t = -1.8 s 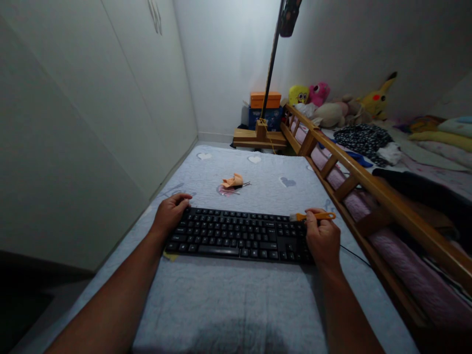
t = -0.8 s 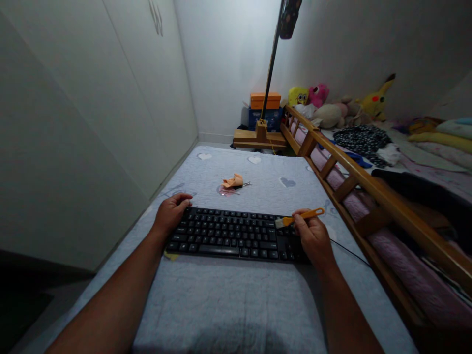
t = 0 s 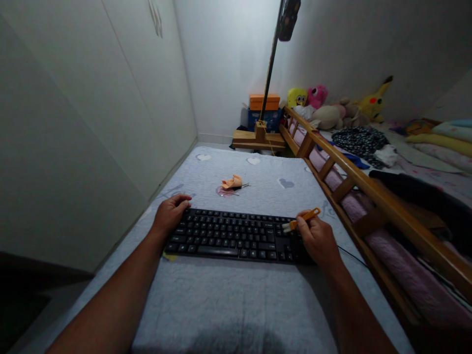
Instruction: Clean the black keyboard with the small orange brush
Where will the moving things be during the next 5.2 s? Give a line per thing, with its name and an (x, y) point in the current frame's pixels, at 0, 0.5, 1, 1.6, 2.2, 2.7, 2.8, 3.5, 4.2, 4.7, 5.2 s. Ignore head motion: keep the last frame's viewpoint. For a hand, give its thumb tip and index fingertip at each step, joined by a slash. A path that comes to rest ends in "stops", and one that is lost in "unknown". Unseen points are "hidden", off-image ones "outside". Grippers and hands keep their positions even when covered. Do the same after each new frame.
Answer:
small orange brush: (302, 219) (301, 222) (303, 222) (316, 222) (321, 223) (314, 225) (321, 223) (317, 223) (325, 223) (328, 222) (326, 219)
right hand: (298, 217)/(296, 220) (299, 219)/(295, 223) (300, 220)/(295, 223) (310, 219)/(307, 221) (315, 220)/(311, 222) (311, 221)/(307, 223) (315, 220)/(311, 222) (312, 219)/(308, 221) (321, 220)/(316, 220) (325, 217)/(319, 219) (320, 214)/(316, 221)

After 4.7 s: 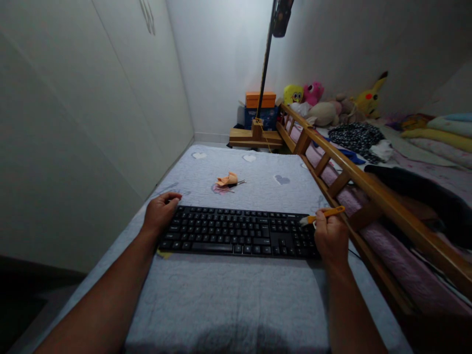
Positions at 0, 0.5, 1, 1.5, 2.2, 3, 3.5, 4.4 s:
small orange brush: (322, 215) (319, 212) (322, 216) (332, 215) (332, 216) (336, 216) (318, 217) (292, 215)
right hand: (318, 211)/(313, 213) (313, 208)/(310, 215) (317, 212)/(314, 214) (326, 211)/(322, 215) (325, 213)/(321, 215) (328, 213)/(324, 215) (315, 213)/(312, 215) (288, 214)/(287, 216)

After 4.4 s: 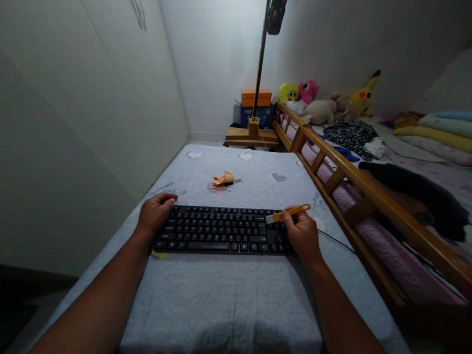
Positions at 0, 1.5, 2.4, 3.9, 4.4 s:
small orange brush: (288, 212) (321, 212) (329, 213) (306, 213) (294, 216)
right hand: (284, 211)/(283, 214) (317, 211)/(313, 211) (322, 212)/(318, 212) (300, 211)/(298, 212) (290, 214)/(289, 216)

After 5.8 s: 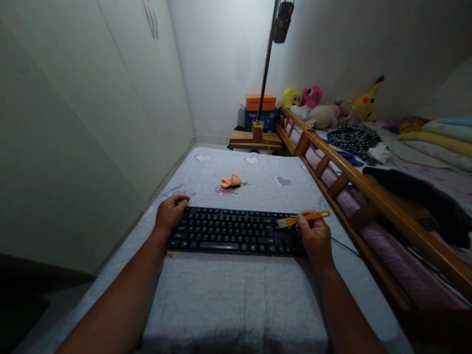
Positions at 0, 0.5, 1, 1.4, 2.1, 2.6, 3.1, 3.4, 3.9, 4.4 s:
small orange brush: (303, 218) (307, 218) (306, 220) (325, 220) (337, 220) (328, 221) (332, 218) (334, 225) (338, 225) (343, 241)
right hand: (299, 215)/(298, 218) (302, 214)/(301, 217) (302, 217)/(300, 218) (318, 217)/(316, 215) (331, 217)/(328, 216) (325, 218)/(321, 217) (326, 214)/(324, 218) (327, 221)/(326, 227) (330, 221)/(330, 226) (335, 237)/(337, 248)

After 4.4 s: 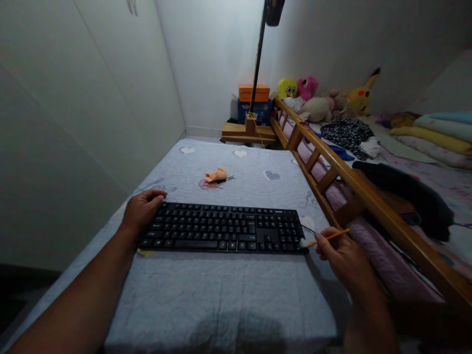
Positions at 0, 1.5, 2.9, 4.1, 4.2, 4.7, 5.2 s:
small orange brush: (325, 238) (309, 216) (320, 226) (319, 232) (322, 233) (318, 225) (311, 223)
right hand: (317, 234)/(319, 244) (302, 211)/(303, 218) (310, 221)/(311, 225) (313, 227)/(313, 238) (315, 226)/(315, 238) (309, 219)/(308, 227) (301, 219)/(301, 224)

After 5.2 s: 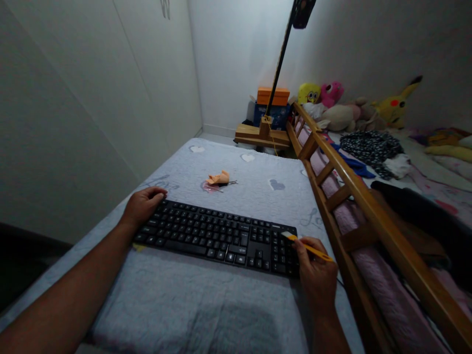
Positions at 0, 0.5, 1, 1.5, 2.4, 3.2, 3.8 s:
small orange brush: (308, 247) (301, 253) (313, 275) (292, 246) (313, 276) (316, 277) (282, 262)
right hand: (297, 241)/(297, 246) (292, 248)/(291, 254) (301, 262)/(301, 277) (284, 240)/(283, 249) (304, 268)/(298, 277) (308, 270)/(303, 285) (273, 256)/(273, 260)

